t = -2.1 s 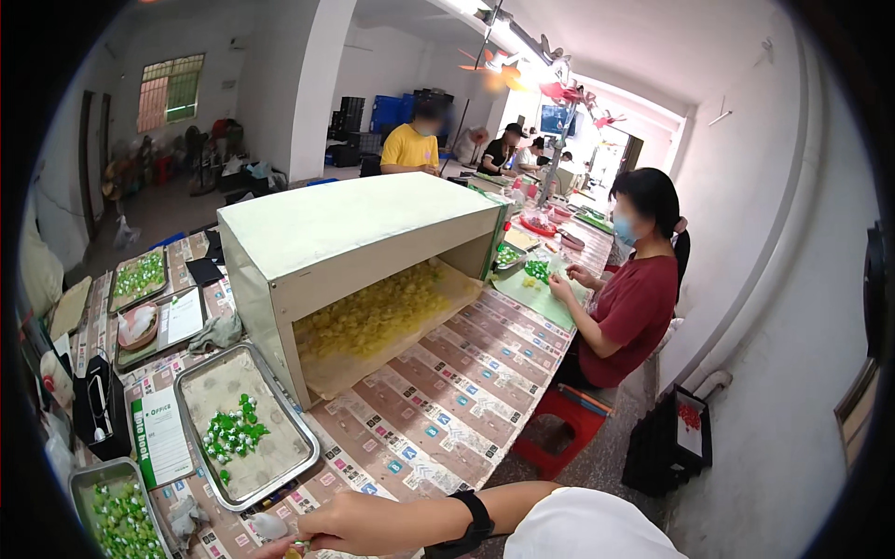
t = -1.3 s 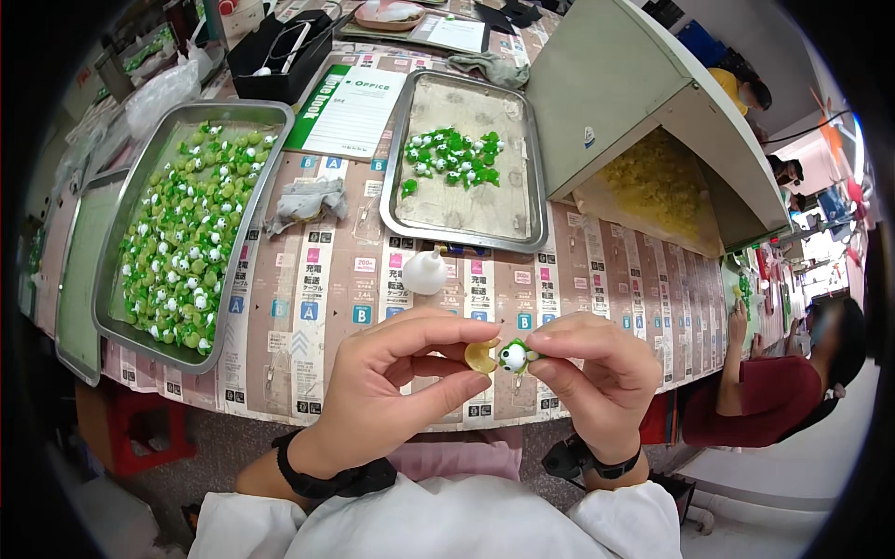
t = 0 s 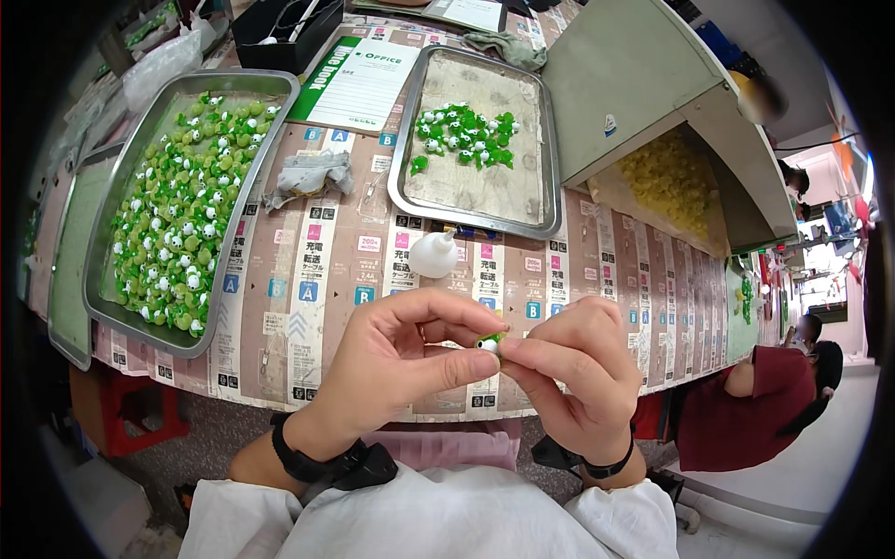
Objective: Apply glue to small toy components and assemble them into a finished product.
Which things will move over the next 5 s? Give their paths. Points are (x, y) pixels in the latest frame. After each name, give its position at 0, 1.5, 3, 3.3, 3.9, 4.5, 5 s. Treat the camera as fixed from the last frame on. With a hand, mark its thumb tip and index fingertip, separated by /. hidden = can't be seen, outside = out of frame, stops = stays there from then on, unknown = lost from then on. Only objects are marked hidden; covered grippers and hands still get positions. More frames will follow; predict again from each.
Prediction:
green and white toy figure: (491, 344) (496, 402) hidden hidden hidden hidden hidden
left hand: (487, 365)/(498, 315) (495, 404)/(451, 342) (449, 364)/(460, 329) (477, 372)/(480, 339) (438, 361)/(445, 321) (440, 366)/(441, 336) (426, 364)/(435, 334)
right hand: (512, 365)/(517, 345) (486, 428)/(500, 380) (487, 425)/(488, 377) (492, 416)/(504, 370) (481, 419)/(494, 391) (464, 422)/(484, 392) (456, 409)/(477, 391)

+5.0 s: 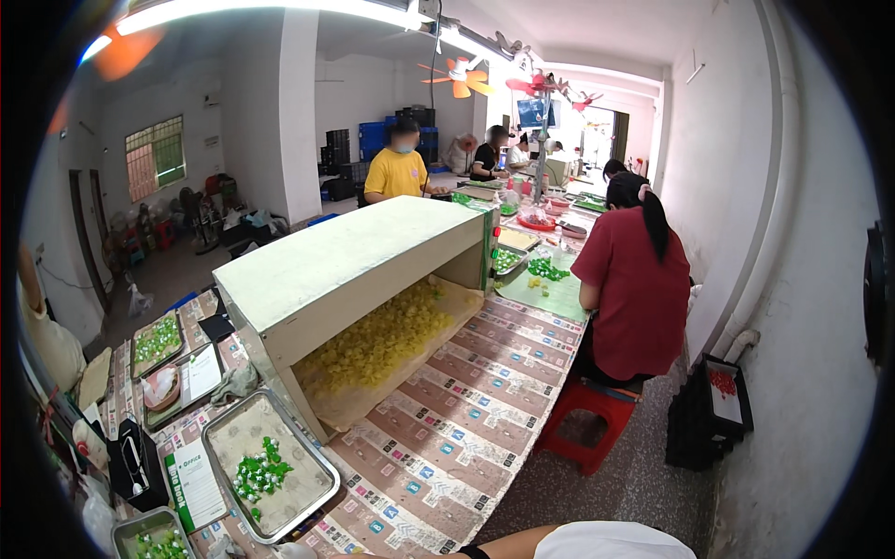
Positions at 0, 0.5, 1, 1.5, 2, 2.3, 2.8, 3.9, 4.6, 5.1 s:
white plastic glue bottle: (295, 552) (295, 552) (295, 552) (295, 552) (295, 552) (295, 552) (295, 552) outside outside outside
small translucent yellow toy shell: (350, 556) (350, 556) (350, 556) (350, 556) (350, 556) outside outside outside stops
right hand: outside outside outside (369, 546)/(358, 537) (363, 536)/(355, 532) (359, 550)/(355, 547) outside/(305, 544) outside/(337, 519) unknown

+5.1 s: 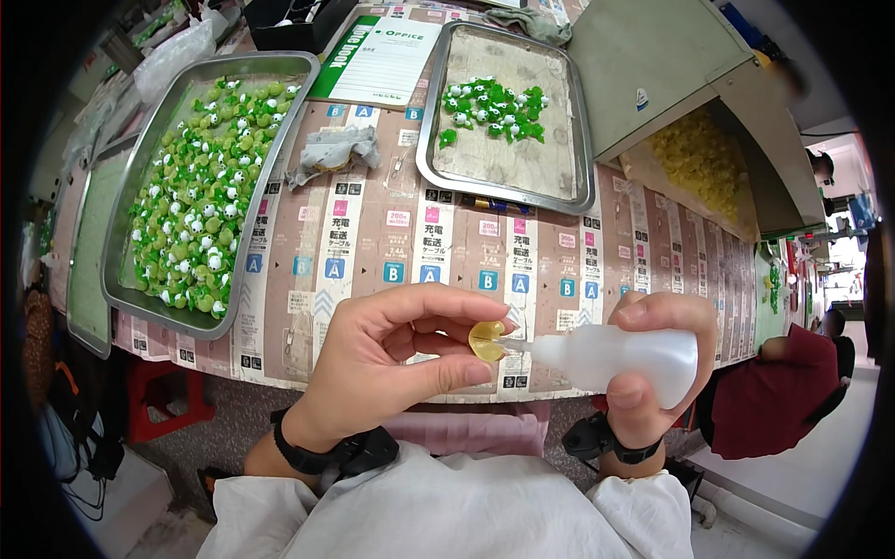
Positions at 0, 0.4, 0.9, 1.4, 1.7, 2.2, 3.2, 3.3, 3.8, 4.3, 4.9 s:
white plastic glue bottle: (622, 363) (617, 383) (620, 391) (621, 390) (625, 393) (554, 233) (448, 225) stops
small translucent yellow toy shell: (487, 341) (480, 338) (471, 334) (471, 337) (473, 338) (429, 300) (385, 260) (395, 267) (510, 308) (508, 315) (499, 318)
green and white toy figure: (446, 138) (446, 138) (446, 138) (446, 138) (446, 138) (446, 138) (455, 141) (472, 130) (596, 304) (525, 318) (513, 315)
left hand: (487, 375)/(492, 310) (482, 372)/(483, 310) (473, 368)/(472, 303) (476, 371)/(480, 307) (478, 373)/(481, 314) (432, 338)/(442, 275) (386, 293)/(383, 229) (392, 299)/(396, 232) (508, 346)/(521, 274) (508, 348)/(528, 283) (506, 344)/(524, 293)
right hand: (601, 393)/(635, 309) (575, 419)/(632, 334) (586, 437)/(646, 340) (587, 430)/(639, 340) (599, 441)/(645, 344) (548, 256)/(580, 198) (471, 151)/(457, 139) (481, 142)/(467, 125) (611, 307)/(610, 279) (539, 338)/(555, 315) (529, 331)/(546, 314)

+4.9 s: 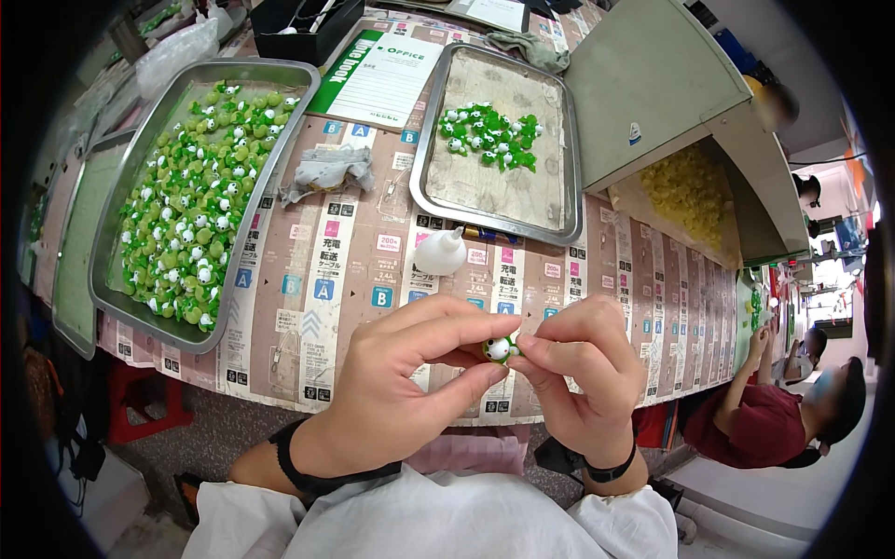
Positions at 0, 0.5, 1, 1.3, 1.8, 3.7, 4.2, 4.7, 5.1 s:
small translucent yellow toy shell: (488, 349) hidden hidden hidden hidden hidden hidden hidden (684, 313)
green and white toy figure: (502, 348) (498, 364) (510, 407) (518, 408) (520, 408) hidden hidden (719, 266) (756, 307)
left hand: (494, 374)/(514, 327) (487, 375)/(502, 332) (489, 402)/(457, 350) (505, 409)/(465, 346) (495, 406)/(485, 349) (602, 235)/(564, 184) (625, 246)/(575, 211) (644, 256)/(571, 198) (668, 306)/(583, 226)
right hand: (515, 362)/(533, 347) (508, 383)/(524, 359) (496, 426)/(509, 385) (498, 428)/(520, 395) (498, 430)/(518, 371) (650, 274)/(683, 275) (670, 297)/(690, 285) (644, 310)/(709, 219) (628, 354)/(703, 253)

